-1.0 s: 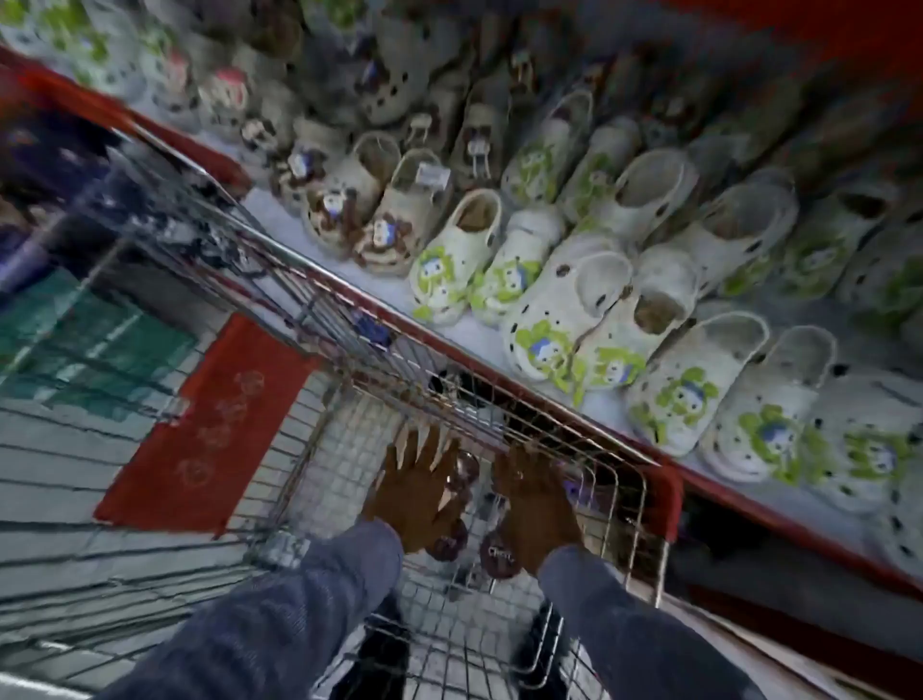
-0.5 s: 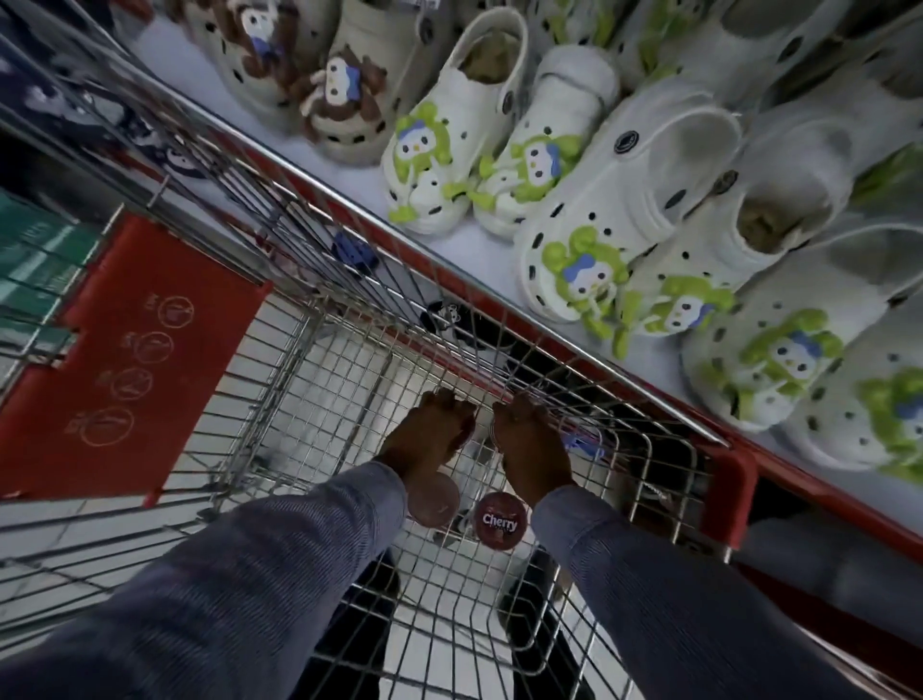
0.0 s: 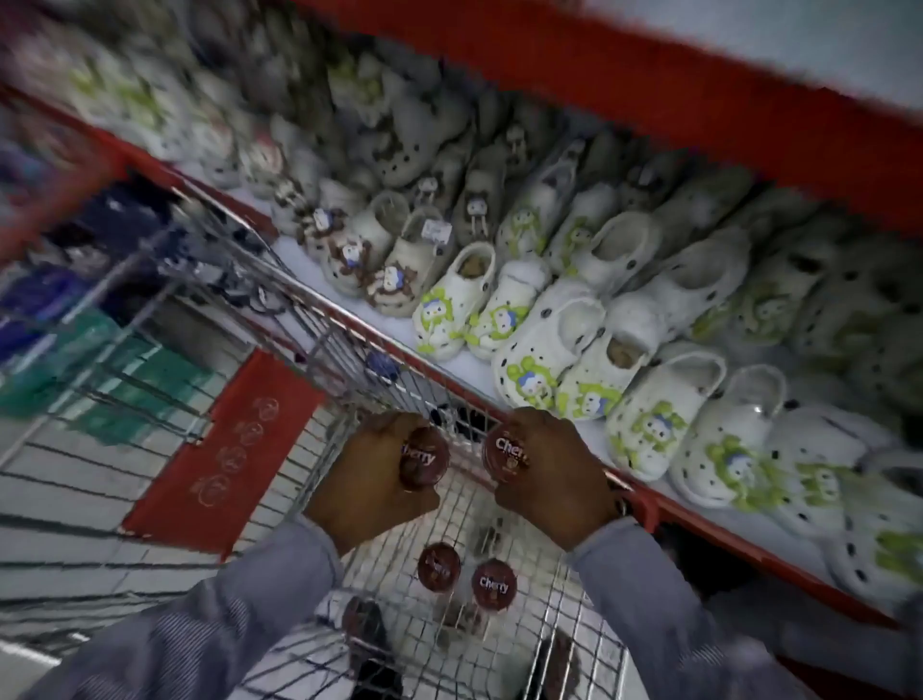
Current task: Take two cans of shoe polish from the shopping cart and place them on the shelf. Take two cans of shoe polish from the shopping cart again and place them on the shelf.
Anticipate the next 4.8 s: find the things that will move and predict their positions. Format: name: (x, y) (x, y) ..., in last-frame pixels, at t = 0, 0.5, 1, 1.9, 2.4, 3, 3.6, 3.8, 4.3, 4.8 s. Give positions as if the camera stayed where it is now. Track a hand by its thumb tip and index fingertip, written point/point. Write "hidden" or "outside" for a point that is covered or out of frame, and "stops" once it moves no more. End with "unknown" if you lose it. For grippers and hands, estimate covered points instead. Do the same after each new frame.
round dark red Cherry shoe polish tin: (421, 458) (530, 119) outside outside stops
round dark red Cherry shoe polish tin: (509, 452) (775, 138) outside (848, 20) stops
round dark red Cherry shoe polish tin: (438, 566) (438, 566) (438, 566) (438, 566) (438, 566) (444, 564) (439, 467) (473, 314) outside (726, 16)
round dark red Cherry shoe polish tin: (493, 585) (493, 585) (493, 585) (493, 585) (493, 585) (487, 576) (529, 469) (634, 333) outside (874, 46)
left hand: (430, 500)/(424, 433) (589, 222)/(590, 52) outside (735, 164)/outside (450, 560)/(455, 485) (431, 583)/(443, 553) (452, 516)/(446, 454) (499, 398)/(498, 264) outside (763, 41)/outside
right hand: (497, 495)/(504, 426) (743, 248)/(806, 26) outside (803, 181)/outside (501, 559)/(504, 499) (495, 589)/(497, 553) (500, 512)/(534, 457) (588, 403)/(631, 334) outside (880, 8)/outside

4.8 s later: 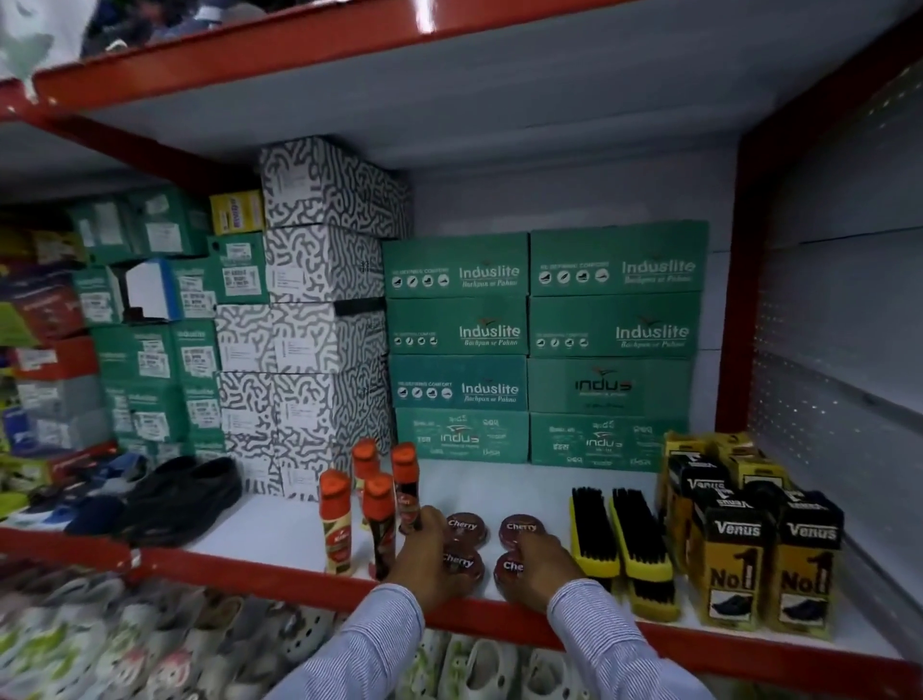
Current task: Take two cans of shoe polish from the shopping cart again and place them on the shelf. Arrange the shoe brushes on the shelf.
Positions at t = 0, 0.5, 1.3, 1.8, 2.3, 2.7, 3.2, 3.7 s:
yellow shoe brush with black bristles: (593, 530) (593, 530) (593, 530) (593, 530) (593, 530) (593, 530) (593, 530) (612, 522)
left hand: (471, 583)/(446, 531) (475, 529)/(483, 523) (463, 527)/(470, 514) (469, 577)/(476, 555) (473, 568)/(477, 552) (512, 548)/(514, 509) (591, 554)/(598, 519) (722, 516)/(722, 477)
right hand: (502, 569)/(506, 537) (513, 527)/(512, 529) (510, 536)/(505, 533) (511, 581)/(499, 565) (506, 578)/(501, 566) (554, 519)/(549, 488) (648, 575)/(619, 521) (790, 489)/(754, 463)

